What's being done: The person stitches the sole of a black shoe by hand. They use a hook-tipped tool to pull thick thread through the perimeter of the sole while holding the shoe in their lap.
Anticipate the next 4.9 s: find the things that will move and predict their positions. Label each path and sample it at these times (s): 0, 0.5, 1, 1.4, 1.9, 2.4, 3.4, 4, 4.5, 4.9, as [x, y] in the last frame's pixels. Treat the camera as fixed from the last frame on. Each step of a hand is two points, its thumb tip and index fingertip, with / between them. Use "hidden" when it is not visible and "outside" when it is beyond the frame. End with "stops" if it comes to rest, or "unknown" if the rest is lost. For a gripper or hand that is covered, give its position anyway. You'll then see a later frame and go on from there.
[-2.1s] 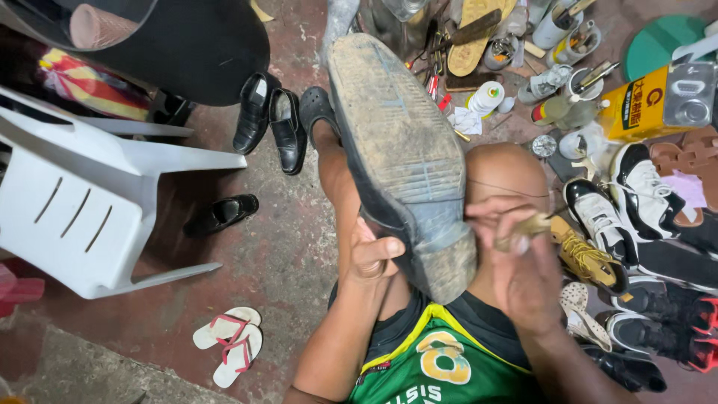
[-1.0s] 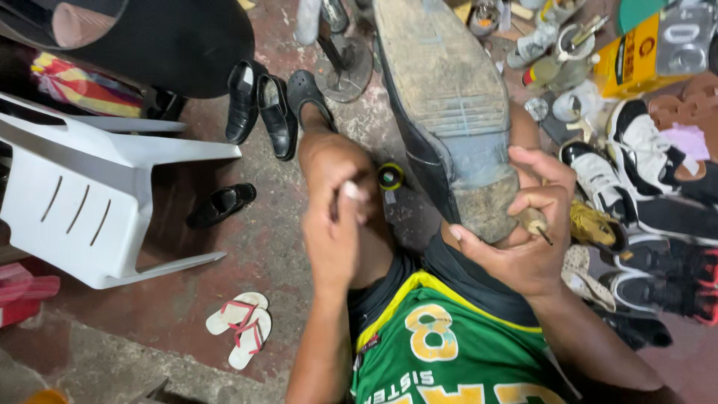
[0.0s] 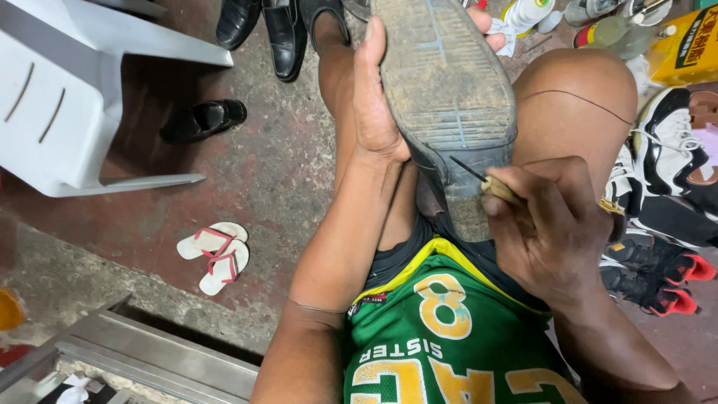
black dress shoe with worn sole: [451, 107] [460, 90] [458, 93] [448, 85] [439, 88] [444, 91] [436, 90] [429, 98] stops
wooden-handled hook awl: [499, 189] [468, 174] [469, 176] [453, 173] [452, 162] [458, 180] [435, 174] [481, 158] [493, 153] [476, 153]
left hand: [368, 13]/[459, 6] [388, 16]/[465, 17] [369, 20]/[457, 11] [359, 27]/[453, 19] [350, 41]/[446, 26] [351, 28]/[453, 36] [352, 42]/[438, 28] [337, 40]/[436, 32] [333, 48]/[421, 26] [340, 45]/[407, 23]
right hand: [490, 192]/[498, 171] [465, 180]/[462, 153] [466, 182]/[460, 149] [444, 179]/[441, 143] [453, 168]/[446, 134] [450, 188]/[447, 153] [430, 167]/[421, 138] [467, 163]/[469, 133] [460, 157]/[478, 128] [463, 148]/[469, 134]

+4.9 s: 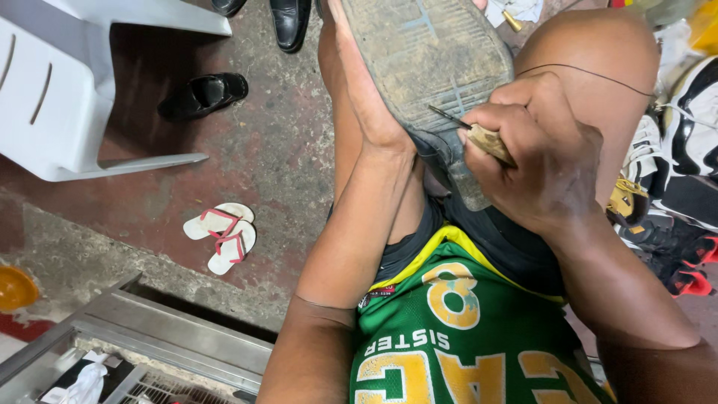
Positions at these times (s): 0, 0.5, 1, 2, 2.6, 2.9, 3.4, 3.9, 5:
black dress shoe with worn sole: [432, 79] [436, 82] [427, 81] [420, 68] [431, 60] [424, 64] [430, 63] [439, 58] [423, 72]
wooden-handled hook awl: [485, 139] [506, 155] [516, 141] [484, 155] [452, 167] [440, 163] [433, 162] [424, 138] [427, 173]
left hand: [334, 18]/outside [338, 33]/outside [319, 10]/outside [318, 27]/outside [330, 11]/outside [322, 10]/[433, 6] [331, 23]/[433, 5] [344, 40]/[426, 1] [314, 43]/[430, 25]
right hand: [470, 134]/[478, 117] [477, 152]/[493, 145] [491, 150]/[513, 124] [462, 155]/[476, 133] [446, 169]/[437, 135] [436, 166]/[426, 132] [428, 158]/[414, 124] [418, 144]/[411, 104] [420, 168]/[412, 135]

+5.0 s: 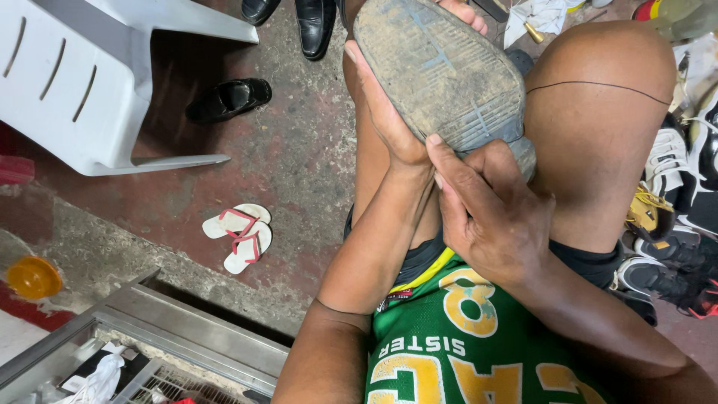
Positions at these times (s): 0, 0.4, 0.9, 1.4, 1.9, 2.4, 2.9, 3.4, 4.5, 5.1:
wooden-handled hook awl: [447, 180] [438, 170] [431, 160] [473, 164] [444, 182] [434, 175] [426, 159] [424, 149] [419, 151] [401, 126]
left hand: [341, 51]/[456, 36] [346, 45]/[448, 23] [345, 46]/[445, 33] [334, 48]/[442, 35] [335, 50]/[431, 31] [337, 56]/[424, 36] [345, 53]/[428, 27] [352, 56]/[430, 31] [340, 52]/[434, 41] [343, 39]/[426, 19]
right hand: [439, 174]/[433, 141] [431, 167]/[424, 131] [424, 157]/[418, 120] [464, 164]/[459, 130] [434, 181]/[428, 148] [427, 174]/[421, 138] [419, 164]/[412, 123] [419, 152]/[407, 112] [413, 154]/[402, 107] [395, 126]/[386, 85]

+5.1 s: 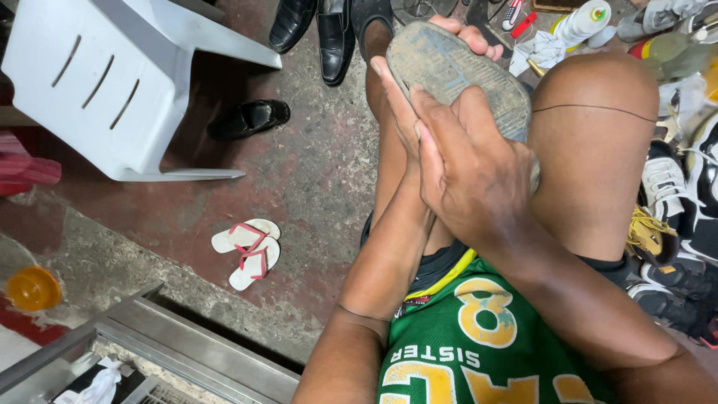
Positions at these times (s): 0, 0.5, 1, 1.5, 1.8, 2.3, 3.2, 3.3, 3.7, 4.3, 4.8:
black dress shoe with worn sole: [462, 95] [454, 101] [465, 115] [486, 116] [490, 107] [493, 98] [489, 94] [489, 94] [495, 93] [496, 113] [489, 116]
wooden-handled hook awl: [427, 129] [525, 50] [585, 85] [619, 127] [622, 148] [579, 152] [554, 191] [578, 187] [575, 157] [580, 167] [571, 178]
left hand: [372, 55]/[450, 39] [354, 76]/[446, 41] [373, 46]/[467, 42] [421, 34]/[515, 33] [444, 8]/[517, 12] [457, 1]/outside [462, 130]/[456, 110] [434, 103]/[425, 85] [503, 104]/[463, 68] [493, 81]/[471, 51] [485, 88]/[458, 45]
right hand: [421, 130]/[415, 91] [524, 52]/[514, 12] [591, 85]/[584, 39] [603, 132]/[619, 88] [606, 142]/[612, 103] [562, 149]/[572, 106] [531, 193]/[543, 164] [550, 183]/[560, 156] [559, 154]/[572, 118] [570, 163]/[578, 121] [564, 180]/[571, 137]

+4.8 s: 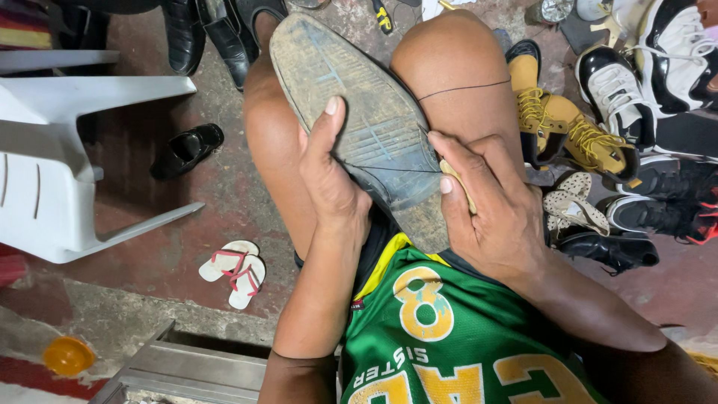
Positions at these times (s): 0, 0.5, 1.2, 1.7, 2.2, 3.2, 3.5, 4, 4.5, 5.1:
black dress shoe with worn sole: [359, 129] [372, 124] [374, 126] [377, 119] [379, 126] [379, 140] [377, 139] [378, 138] [381, 141] [386, 139]
wooden-handled hook awl: [452, 177] [451, 175] [451, 166] [452, 157] [449, 153] [456, 174] [453, 165] [448, 163] [441, 157] [458, 175]
left hand: [337, 107]/[309, 54] [366, 126]/[316, 61] [376, 125]/[325, 65] [380, 118]/[314, 50] [378, 117]/[314, 50] [388, 142]/[343, 96] [390, 144]/[344, 95] [391, 141]/[348, 88] [392, 139]/[334, 70] [387, 138]/[341, 62]
right hand: [448, 180]/[438, 135] [447, 186]/[446, 137] [445, 174]/[444, 126] [446, 163]/[442, 116] [445, 155]/[437, 112] [453, 172]/[448, 136] [451, 168]/[445, 129] [447, 162]/[441, 126] [438, 159]/[430, 122] [459, 180]/[449, 139]

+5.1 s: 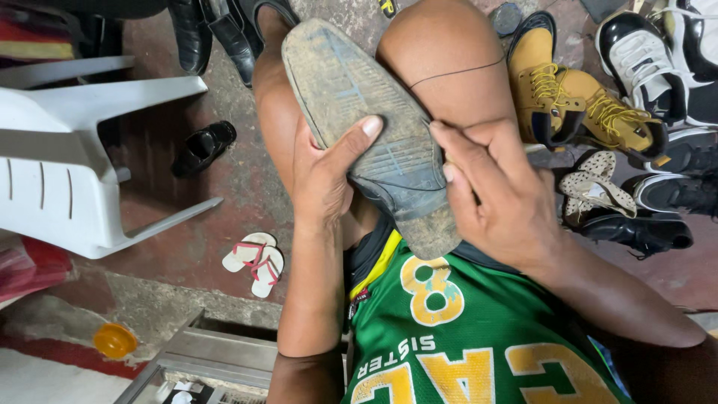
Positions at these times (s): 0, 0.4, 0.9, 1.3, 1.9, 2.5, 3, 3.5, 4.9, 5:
black dress shoe with worn sole: [372, 132] [380, 120] [380, 131] [382, 135] [372, 136] [379, 141] [375, 144] [386, 148] [378, 140] [379, 140]
wooden-handled hook awl: [451, 166] [449, 156] [436, 123] [494, 129] [460, 179] [442, 176] [435, 169] [474, 137] [434, 156] [433, 156]
left hand: [371, 132]/[324, 53] [389, 112]/[307, 23] [388, 130]/[357, 74] [354, 122]/[352, 75] [339, 111]/[346, 74] [343, 112]/[334, 71] [354, 117]/[333, 68] [355, 119]/[355, 83] [353, 111]/[345, 72] [353, 112]/[344, 73]
right hand: [453, 171]/[438, 129] [449, 157]/[439, 119] [438, 126]/[424, 87] [486, 129]/[470, 89] [449, 179]/[440, 138] [440, 177]/[432, 140] [438, 169]/[426, 132] [453, 133]/[440, 95] [438, 152]/[425, 121] [438, 151]/[423, 119]

